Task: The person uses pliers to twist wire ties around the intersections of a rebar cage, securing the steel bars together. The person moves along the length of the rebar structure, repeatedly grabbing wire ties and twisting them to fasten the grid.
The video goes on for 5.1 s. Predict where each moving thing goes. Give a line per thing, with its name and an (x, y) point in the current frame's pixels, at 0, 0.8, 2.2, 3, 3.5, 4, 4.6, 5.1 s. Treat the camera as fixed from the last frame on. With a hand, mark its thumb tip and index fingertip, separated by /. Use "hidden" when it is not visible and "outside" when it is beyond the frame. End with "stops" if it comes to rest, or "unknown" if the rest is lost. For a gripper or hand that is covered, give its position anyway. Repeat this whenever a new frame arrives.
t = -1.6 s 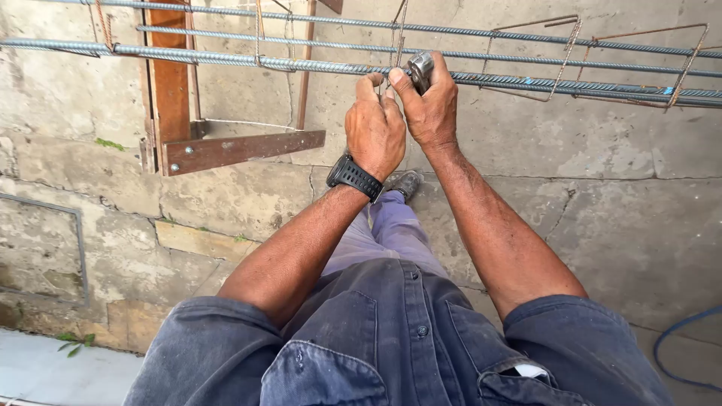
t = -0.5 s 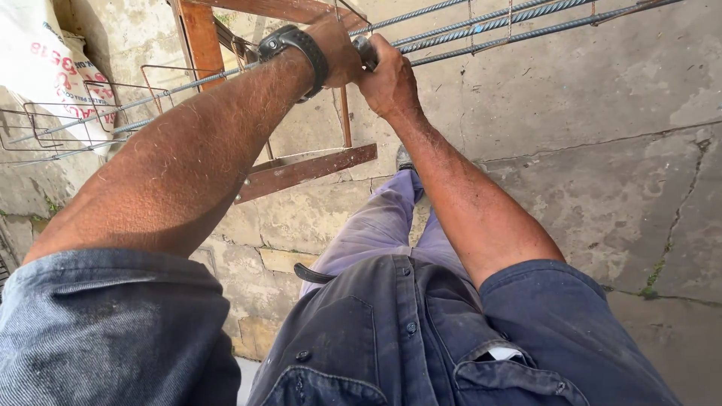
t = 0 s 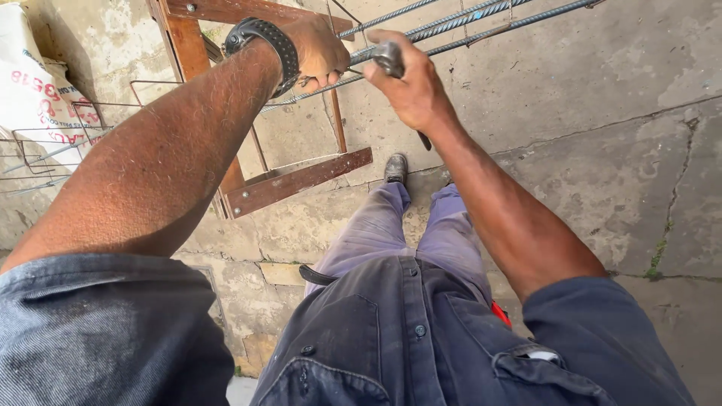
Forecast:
long steel pliers: (390, 63) (359, 151) (339, 150) (361, 128) (359, 129) (356, 143) (361, 156) (373, 155)
thin tie wire: (336, 77) (343, 70) (338, 69) (327, 82) (333, 95) (335, 104) (338, 113) (344, 117)
left hand: (323, 79)/(327, 87) (355, 58)/(353, 73) (354, 53)/(352, 68) (324, 86)/(322, 95) (357, 102)/(346, 103) (368, 85)/(356, 112) (332, 77)/(348, 85) (342, 84)/(337, 91)
right hand: (366, 67)/(371, 37) (363, 188)/(364, 163) (329, 180)/(335, 153) (348, 177)/(362, 175) (351, 170)/(372, 173) (344, 199)/(370, 196) (367, 212)/(368, 189) (377, 207)/(377, 183)

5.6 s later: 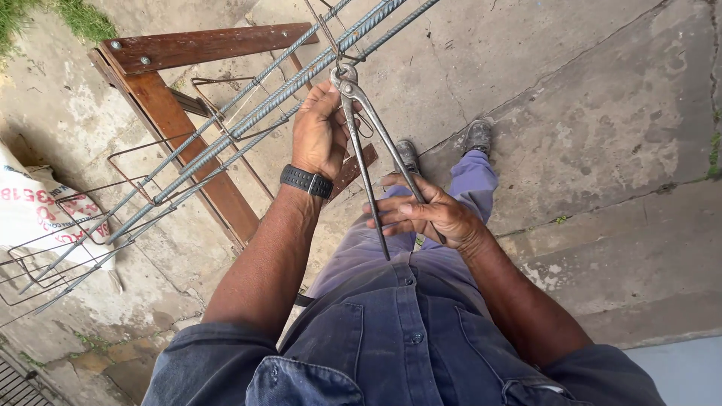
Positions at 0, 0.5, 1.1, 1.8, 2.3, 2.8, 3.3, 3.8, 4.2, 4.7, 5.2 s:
long steel pliers: (370, 152) (364, 147) (363, 141) (371, 129) (377, 137) (380, 144) (377, 142) (373, 156) (370, 150) (383, 141) (380, 151)
thin tie wire: (359, 120) (351, 118) (352, 119) (360, 97) (367, 80) (362, 73) (349, 85) (337, 96) (331, 98) (346, 89) (362, 78)
left hand: (337, 89)/(338, 86) (332, 88)/(333, 83) (327, 77)/(340, 70) (408, 95)/(377, 106) (400, 111)/(379, 109) (396, 80)/(382, 115) (381, 88)/(375, 109) (401, 134)/(380, 126) (383, 120)/(381, 121) (397, 89)/(387, 114) (377, 96)/(379, 111)
right hand: (401, 211)/(382, 181) (385, 199)/(366, 175) (362, 205)/(368, 204) (381, 188)/(384, 189) (388, 207)/(396, 201) (388, 217)/(401, 203) (375, 225)/(388, 223) (370, 228)/(377, 223) (378, 227)/(382, 230) (392, 212)/(396, 216) (398, 233)/(399, 224)

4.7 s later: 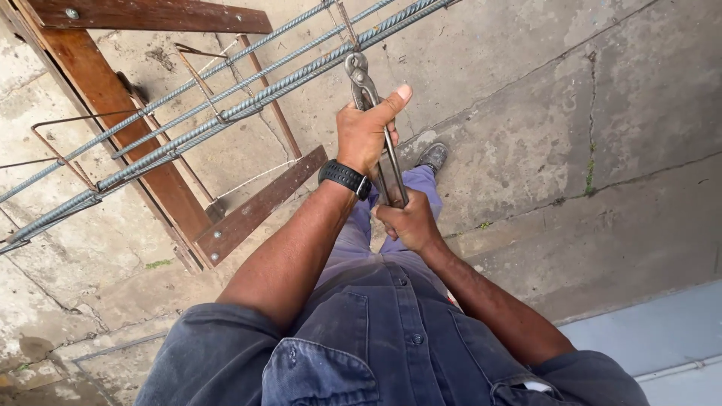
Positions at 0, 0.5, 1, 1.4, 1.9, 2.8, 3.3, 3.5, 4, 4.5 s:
long steel pliers: (380, 141) (384, 150) (386, 160) (445, 156) (593, 143) (615, 150) (653, 173) (687, 193) (663, 209) (632, 197)
thin tie wire: (357, 84) (376, 77) (393, 97) (403, 110) (505, 131) (539, 161) (591, 185) (599, 195) (561, 194) (554, 171)
left hand: (406, 92)/(391, 115) (392, 96)/(387, 111) (362, 87)/(382, 112) (423, 112)/(408, 148) (526, 90)/(517, 154) (540, 167)/(499, 163) (592, 209)/(563, 225) (605, 199)/(574, 223) (553, 215)/(517, 233) (538, 189)/(522, 194)
right hand: (378, 212)/(383, 215) (394, 231)/(392, 222) (411, 207)/(403, 197) (456, 207)/(449, 192) (565, 141)/(541, 131) (590, 148)/(563, 153) (633, 159)/(628, 158) (647, 196)/(638, 198) (639, 239)/(623, 240) (611, 215)/(616, 219)

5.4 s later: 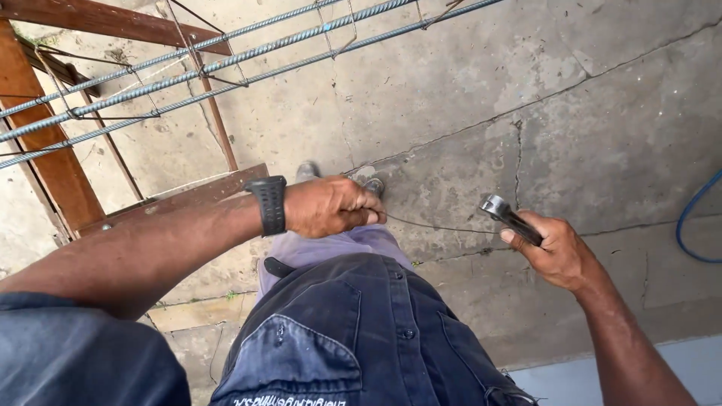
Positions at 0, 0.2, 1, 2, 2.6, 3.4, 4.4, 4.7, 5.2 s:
long steel pliers: (517, 223) (508, 204) (416, 104) (455, 108) (388, 18) outside (390, 40) (374, 41) (394, 8)
thin tie wire: (412, 223) (402, 227) (281, 111) (329, 41) (354, 43) (344, 36) (352, 40) (346, 50) (338, 37)
left hand: (377, 217)/(387, 223) (356, 232)/(366, 239) (267, 134)/(277, 133) (330, 59)/(331, 42) (361, 42)/(352, 33) (344, 37)/(348, 35) (343, 39)/(345, 44) (347, 40)/(340, 44) (338, 31)/(334, 44)
right hand: (503, 230)/(508, 237) (501, 217)/(510, 219) (396, 102)/(404, 109) (431, 111)/(443, 117) (365, 37)/(358, 27) outside (367, 57)/(372, 52) (362, 45)/(373, 47) (367, 20)/(371, 7)

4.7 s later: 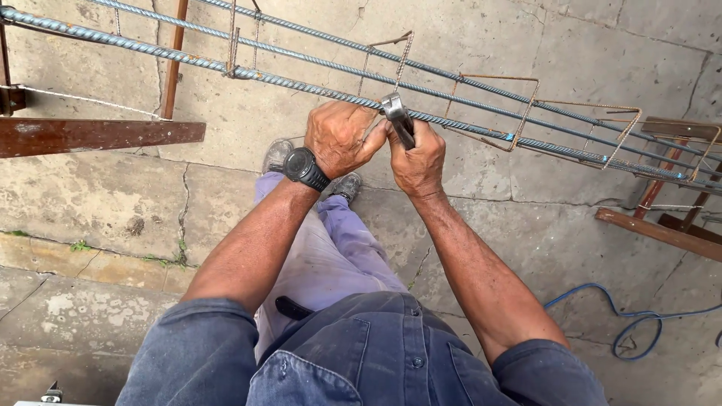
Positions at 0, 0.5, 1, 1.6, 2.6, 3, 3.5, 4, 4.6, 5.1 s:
long steel pliers: (403, 126) (444, 126) (427, 124) (422, 124) (402, 124) (399, 124) (403, 129) (416, 130) (361, 224) (355, 198)
thin tie wire: (376, 122) (379, 112) (382, 107) (384, 108) (370, 129) (380, 105) (375, 115) (368, 121) (377, 120) (364, 119)
left hand: (386, 120)/(376, 116) (384, 109)/(371, 114) (384, 107)/(370, 114) (386, 110)/(368, 123) (374, 133)/(368, 115) (382, 115)/(368, 121) (367, 120)/(368, 131) (365, 128)/(376, 130) (366, 124)/(372, 123) (365, 124)/(374, 122)
right hand: (390, 122)/(399, 130) (417, 121)/(422, 106) (417, 97)/(398, 85) (406, 94)/(403, 98) (380, 103)/(391, 99) (377, 105)/(381, 95) (378, 109)/(385, 102) (386, 114)/(396, 91) (355, 247)/(352, 222) (349, 224)/(342, 192)

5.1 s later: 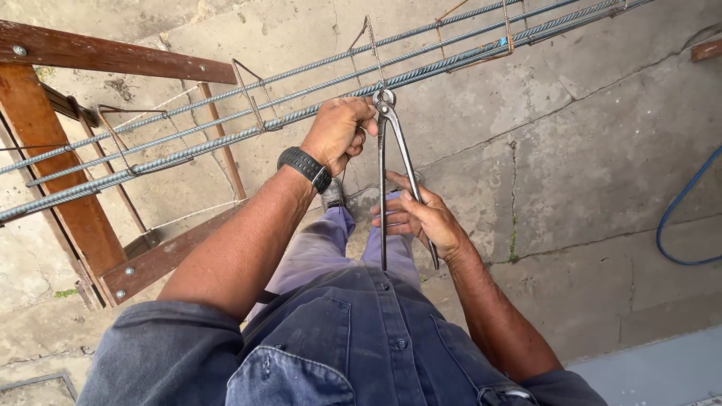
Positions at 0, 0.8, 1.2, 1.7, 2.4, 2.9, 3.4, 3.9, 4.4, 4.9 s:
long steel pliers: (397, 171) (394, 176) (383, 164) (389, 188) (409, 162) (404, 184) (404, 170) (391, 174) (400, 196) (462, 232)
thin tie wire: (370, 108) (375, 108) hidden hidden hidden hidden hidden hidden hidden (433, 182)
left hand: (373, 111)/(380, 106) (375, 116)/(381, 109) (406, 137)/(380, 131) (414, 138)/(395, 143) (434, 143)/(398, 145) (424, 135)/(403, 153) (422, 150)/(403, 162) (410, 151)/(410, 157) (424, 142)/(412, 172) (422, 194)/(403, 210)
right hand: (402, 192)/(386, 173) (375, 200)/(380, 214) (366, 201)/(369, 204) (380, 239)/(374, 221) (405, 214)/(420, 219) (409, 229)/(406, 225) (399, 223)/(411, 231) (379, 233)/(390, 237) (382, 237)/(390, 235) (435, 265)/(433, 258)

